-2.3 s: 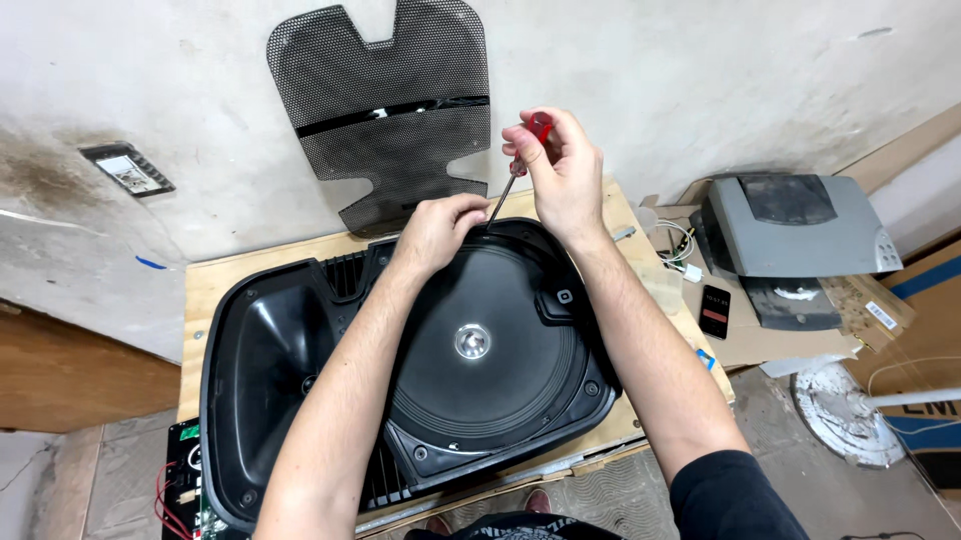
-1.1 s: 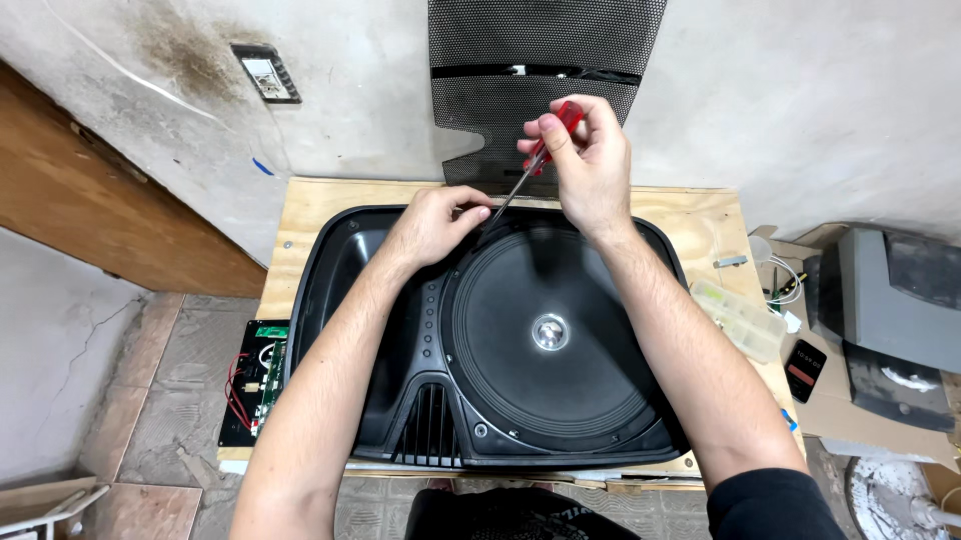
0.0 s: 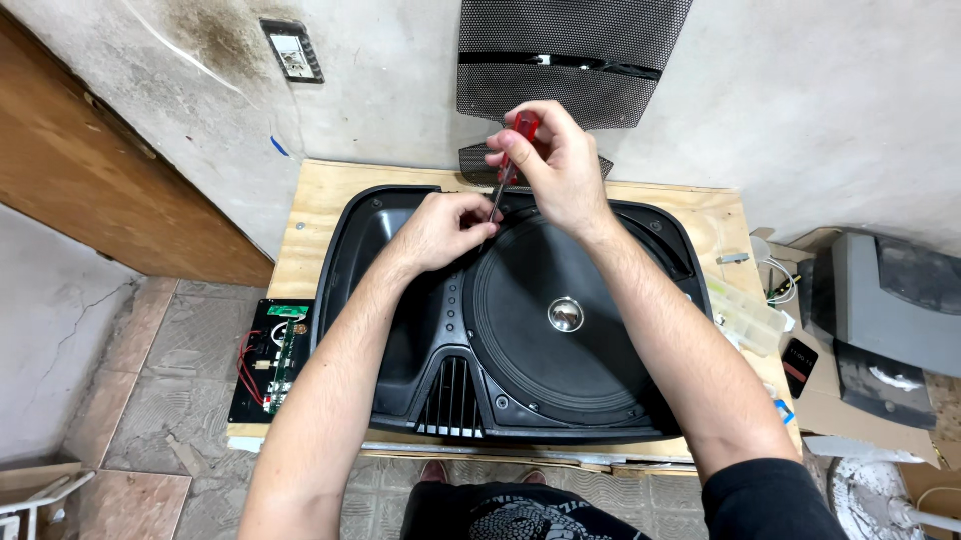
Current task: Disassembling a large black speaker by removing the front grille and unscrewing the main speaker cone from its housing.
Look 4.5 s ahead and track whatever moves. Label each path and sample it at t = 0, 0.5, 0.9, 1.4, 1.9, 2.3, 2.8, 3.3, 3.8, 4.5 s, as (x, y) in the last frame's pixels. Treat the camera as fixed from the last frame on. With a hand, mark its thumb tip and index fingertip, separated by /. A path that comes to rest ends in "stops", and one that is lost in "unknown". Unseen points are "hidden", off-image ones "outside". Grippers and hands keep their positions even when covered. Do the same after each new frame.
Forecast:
red-handled screwdriver: (509, 165) (483, 211) (483, 202) (474, 202) (480, 166) (480, 144) (479, 171) (478, 197) (478, 151) (479, 166)
left hand: (487, 230)/(491, 223) (481, 235)/(477, 228) (486, 234)/(482, 224) (487, 217)/(483, 216) (489, 215)/(487, 210) (475, 202)/(473, 212) (467, 204)/(468, 206) (478, 206)/(479, 197) (473, 213)/(472, 203) (464, 146)/(476, 112)
right hand: (504, 129)/(506, 113) (475, 105)/(477, 152) (487, 123)/(479, 118) (469, 119)/(457, 111) (479, 101)/(462, 142) (451, 122)/(470, 118) (418, 148)/(452, 125) (455, 107)/(464, 142) (456, 156)/(462, 117) (474, 207)/(476, 191)

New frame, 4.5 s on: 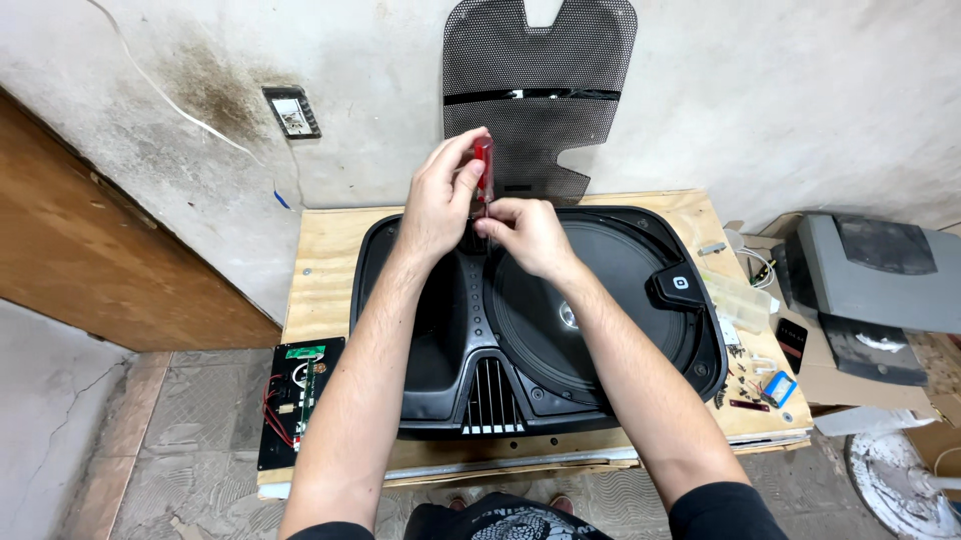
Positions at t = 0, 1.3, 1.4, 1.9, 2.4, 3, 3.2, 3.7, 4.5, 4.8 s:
red-handled screwdriver: (483, 180) hidden hidden hidden (495, 190) (482, 195) (492, 198) (492, 210) (490, 204) hidden
left hand: (471, 162)/(478, 133) (519, 125)/(509, 156) (516, 121)/(496, 146) (509, 118)/(511, 160) (498, 166)/(503, 149) (512, 154)/(473, 158) (511, 169)/(479, 163) (523, 162)/(488, 166) (487, 153)/(463, 160) (513, 178)/(492, 159)
right hand: (481, 218)/(481, 204) (493, 243)/(492, 245) (499, 243)/(496, 244) (489, 242)/(488, 247) (488, 245)/(484, 242) (484, 246)/(482, 245) (488, 245)/(487, 247) (485, 244)/(483, 239) (475, 218)/(481, 192) (487, 200)/(487, 198)

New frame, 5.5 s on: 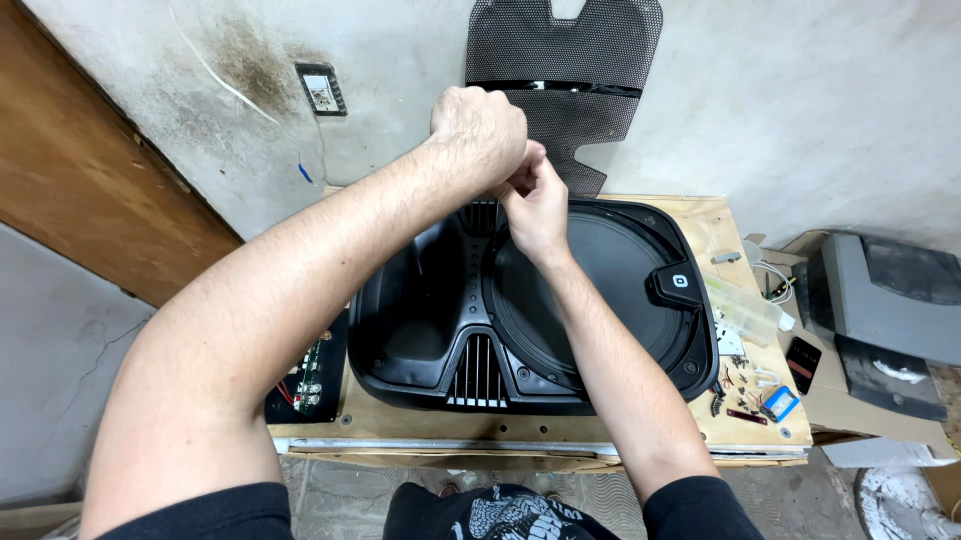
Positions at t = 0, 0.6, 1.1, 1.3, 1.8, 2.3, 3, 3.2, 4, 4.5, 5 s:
left hand: (524, 146)/(497, 139) (515, 141)/(489, 143) (496, 143)/(483, 144) (510, 145)/(483, 154) (497, 148)/(483, 141) (492, 158)/(491, 146) (506, 150)/(493, 138) (520, 150)/(484, 146) (497, 157)/(501, 142) (492, 156)/(493, 144) (498, 162)/(470, 144)
right hand: (483, 172)/(505, 165) (477, 176)/(496, 159) (504, 165)/(493, 149) (479, 178)/(498, 151) (501, 166)/(495, 150) (491, 178)/(488, 160) (509, 168)/(492, 158) (483, 178)/(492, 152) (493, 178)/(488, 162) (499, 176)/(496, 157) (491, 254)/(499, 246)

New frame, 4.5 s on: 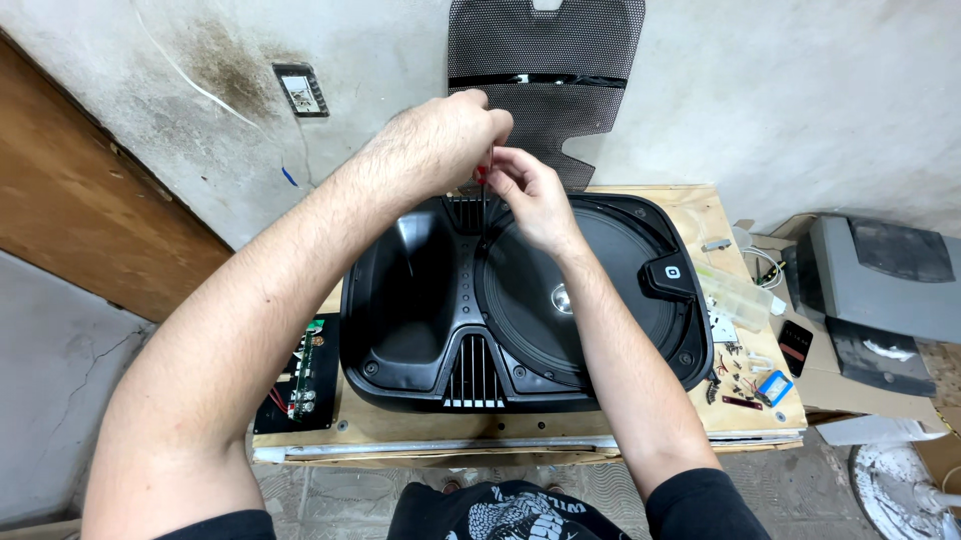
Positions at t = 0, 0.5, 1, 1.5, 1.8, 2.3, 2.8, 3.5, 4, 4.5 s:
red-handled screwdriver: (483, 174) (476, 178) (466, 155) (559, 264) (594, 309) (674, 320) (653, 322) (655, 322) (656, 323) (661, 309)
small screw: hidden hidden hidden hidden hidden (757, 399) (709, 412) (701, 411) (703, 409) hidden
left hand: (483, 153)/(483, 140) (489, 159)/(460, 141) (458, 147)/(429, 140) (514, 275)/(515, 266) (548, 325)/(547, 317) (639, 347)/(627, 338) (627, 350)/(614, 340) (627, 349)/(616, 342) (630, 348)/(620, 340) (632, 340)/(624, 333)
right hand: (491, 172)/(487, 153) (484, 251)/(493, 243) (531, 211)/(533, 206) (709, 264)/(717, 260) (772, 334)/(766, 320) (762, 403)/(767, 394) (707, 416)/(710, 410) (702, 414)/(708, 412) (703, 413)/(707, 411) (739, 385)/(737, 385)

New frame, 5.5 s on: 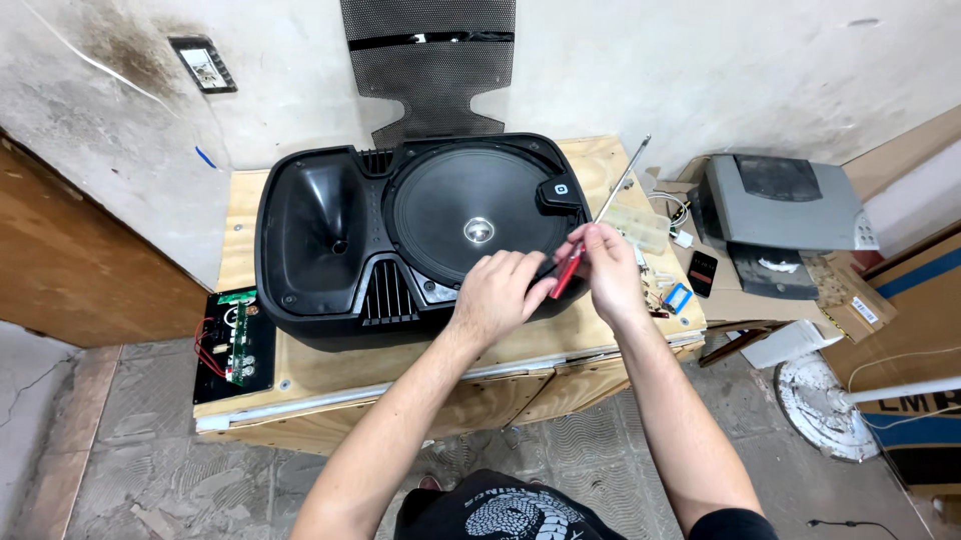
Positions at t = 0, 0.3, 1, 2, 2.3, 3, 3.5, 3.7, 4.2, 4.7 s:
red-handled screwdriver: (595, 222) (560, 230) (555, 276) (521, 266) (511, 263) (541, 301) (537, 294) (541, 300) (575, 252) (511, 269)
left hand: (551, 285)/(540, 262) (482, 272)/(477, 250) (506, 285)/(509, 288) (493, 290)/(508, 289) (488, 281)/(505, 272) (498, 290)/(501, 279) (495, 282)/(497, 280) stops
right hand: (591, 226)/(571, 238) (582, 238)/(571, 224) (587, 278)/(585, 277) (540, 263)/(551, 278) (541, 267)/(555, 285) (574, 318)/(583, 331) (562, 313)/(570, 326) (557, 316)/(565, 326) (567, 291)/(572, 283) (523, 276)/(522, 260)

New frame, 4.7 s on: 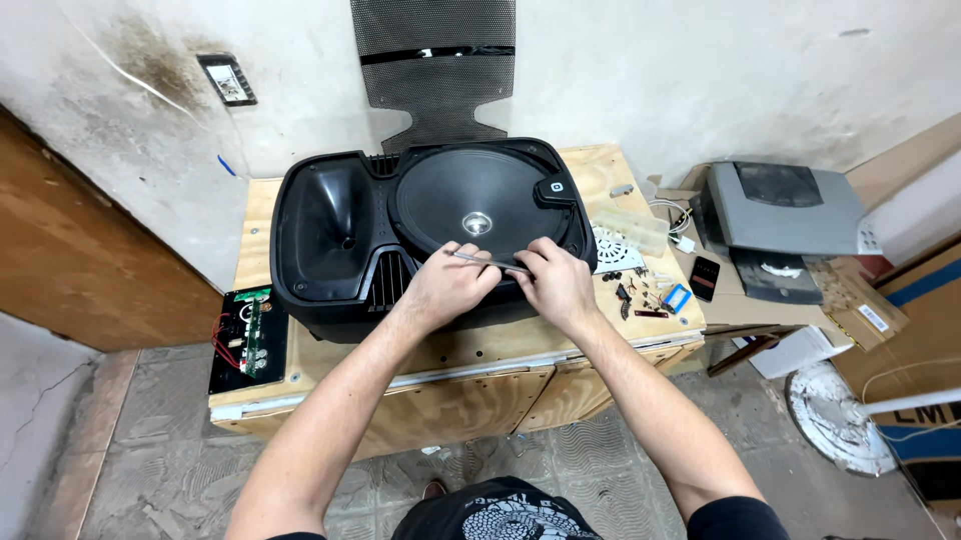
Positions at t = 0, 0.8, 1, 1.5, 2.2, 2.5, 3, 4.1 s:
red-handled screwdriver: (508, 267) (513, 267) (512, 265) (483, 265) (434, 245) (419, 234) (371, 222) (333, 217)
round black speaker cone: (479, 208) (480, 212) (479, 208) (454, 201) (410, 176) (388, 160) (327, 175) (309, 176)
left hand: (494, 271)/(489, 276) (462, 234)/(430, 238) (456, 236)/(410, 232) (432, 237)/(380, 220) (378, 226)/(324, 215) (361, 221)/(307, 217) (313, 231)/(258, 238) (260, 244)/(229, 256)
right hand: (519, 274)/(518, 258) (521, 265)/(525, 257) (519, 264)/(523, 255) (492, 270)/(495, 259) (438, 237)/(441, 229) (423, 223)/(424, 215) (374, 220)/(377, 208) (348, 220)/(347, 200)

